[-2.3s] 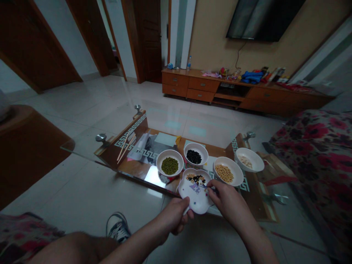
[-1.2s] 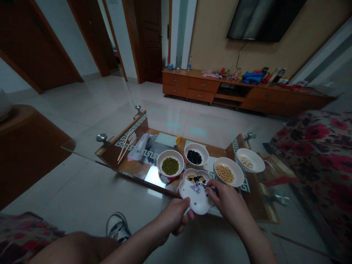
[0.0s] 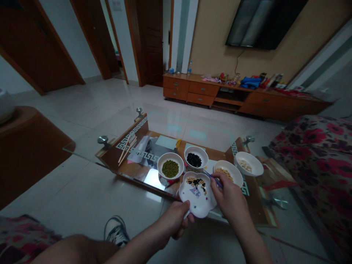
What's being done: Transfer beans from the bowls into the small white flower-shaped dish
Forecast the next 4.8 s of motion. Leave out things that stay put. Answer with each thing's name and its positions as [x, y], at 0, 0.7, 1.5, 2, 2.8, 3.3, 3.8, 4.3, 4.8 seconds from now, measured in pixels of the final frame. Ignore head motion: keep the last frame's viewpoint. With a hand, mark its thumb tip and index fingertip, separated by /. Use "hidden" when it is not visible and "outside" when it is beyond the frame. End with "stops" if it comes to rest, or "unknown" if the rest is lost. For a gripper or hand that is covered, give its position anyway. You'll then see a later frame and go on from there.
purple tweezers: [211, 177] [209, 192] [206, 190] [206, 190] [207, 175] [207, 175] [206, 188] [208, 191] [208, 192]
right hand: [212, 179]/[211, 178] [209, 193]/[209, 194] [207, 193]/[206, 192] [207, 192]/[205, 192] [207, 179]/[206, 179] [207, 178]/[207, 178] [207, 190]/[206, 190] [208, 191]/[207, 192] [208, 193]/[208, 193]

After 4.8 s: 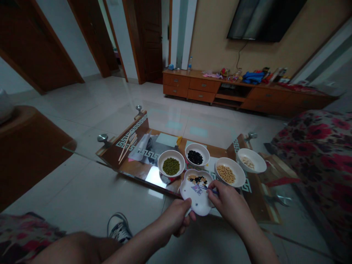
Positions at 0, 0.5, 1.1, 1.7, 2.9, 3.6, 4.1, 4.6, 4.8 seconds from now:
purple tweezers: [210, 189] [208, 187] [207, 186] [215, 183] [217, 193] [215, 193] [215, 192] [219, 186] [232, 183]
right hand: [210, 190]/[210, 190] [209, 190]/[209, 190] [207, 189]/[207, 189] [216, 186]/[216, 185] [218, 194]/[219, 196] [217, 195]/[217, 196] [216, 194]/[216, 195] [220, 189]/[220, 189] [232, 185]/[233, 185]

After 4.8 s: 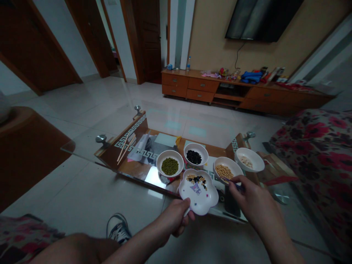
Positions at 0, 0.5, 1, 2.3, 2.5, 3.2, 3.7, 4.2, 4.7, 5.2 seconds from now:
purple tweezers: [230, 182] [232, 181] [232, 176] [217, 190] [217, 191] [215, 190] [215, 189] [222, 184] [243, 178] [229, 181]
right hand: [230, 184]/[231, 184] [234, 182]/[232, 181] [235, 180]/[232, 178] [218, 192]/[219, 193] [218, 192]/[218, 193] [217, 192]/[217, 194] [216, 192]/[216, 193] [223, 187]/[222, 189] [243, 181]/[245, 181] [229, 183]/[230, 183]

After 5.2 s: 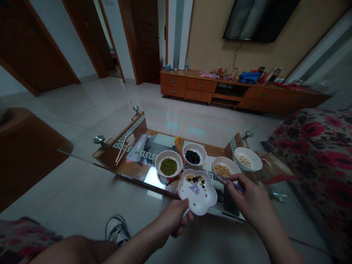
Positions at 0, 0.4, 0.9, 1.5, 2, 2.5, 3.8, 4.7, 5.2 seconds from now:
purple tweezers: [228, 181] [213, 190] [212, 190] [212, 190] [212, 190] [212, 190] [207, 158] [207, 176] [201, 178]
right hand: [228, 183]/[228, 182] [215, 191]/[214, 193] [214, 191]/[213, 193] [213, 192]/[213, 193] [214, 192]/[214, 193] [213, 191]/[213, 193] [208, 159]/[208, 158] [206, 178]/[207, 178] [202, 181]/[202, 180]

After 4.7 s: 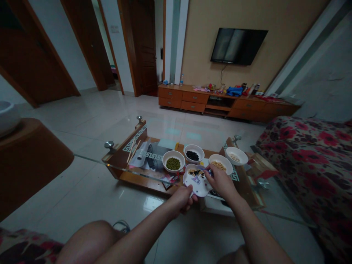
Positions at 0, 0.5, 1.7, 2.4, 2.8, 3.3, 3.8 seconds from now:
purple tweezers: [206, 169] [201, 172] [200, 172] [223, 167] [216, 167] [199, 173] [198, 173]
right hand: [205, 171]/[206, 172] [201, 174]/[202, 174] [201, 174]/[201, 174] [224, 168]/[225, 170] [216, 168]/[218, 169] [201, 175]/[201, 174] [200, 175]/[199, 174]

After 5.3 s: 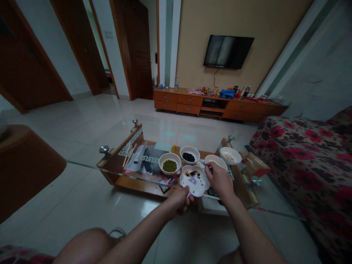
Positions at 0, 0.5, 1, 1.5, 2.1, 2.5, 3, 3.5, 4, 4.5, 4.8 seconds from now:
purple tweezers: [206, 165] [217, 163] [196, 173] [193, 174] [193, 174] [193, 174] [194, 174] [194, 174] [194, 174] [194, 174] [203, 167]
right hand: [207, 167]/[207, 167] [218, 165]/[220, 166] [198, 173]/[198, 173] [196, 176]/[195, 175] [195, 176]/[195, 176] [196, 176]/[195, 177] [196, 176]/[195, 177] [196, 177]/[196, 178] [196, 179]/[196, 178] [196, 176]/[195, 176] [204, 169]/[204, 169]

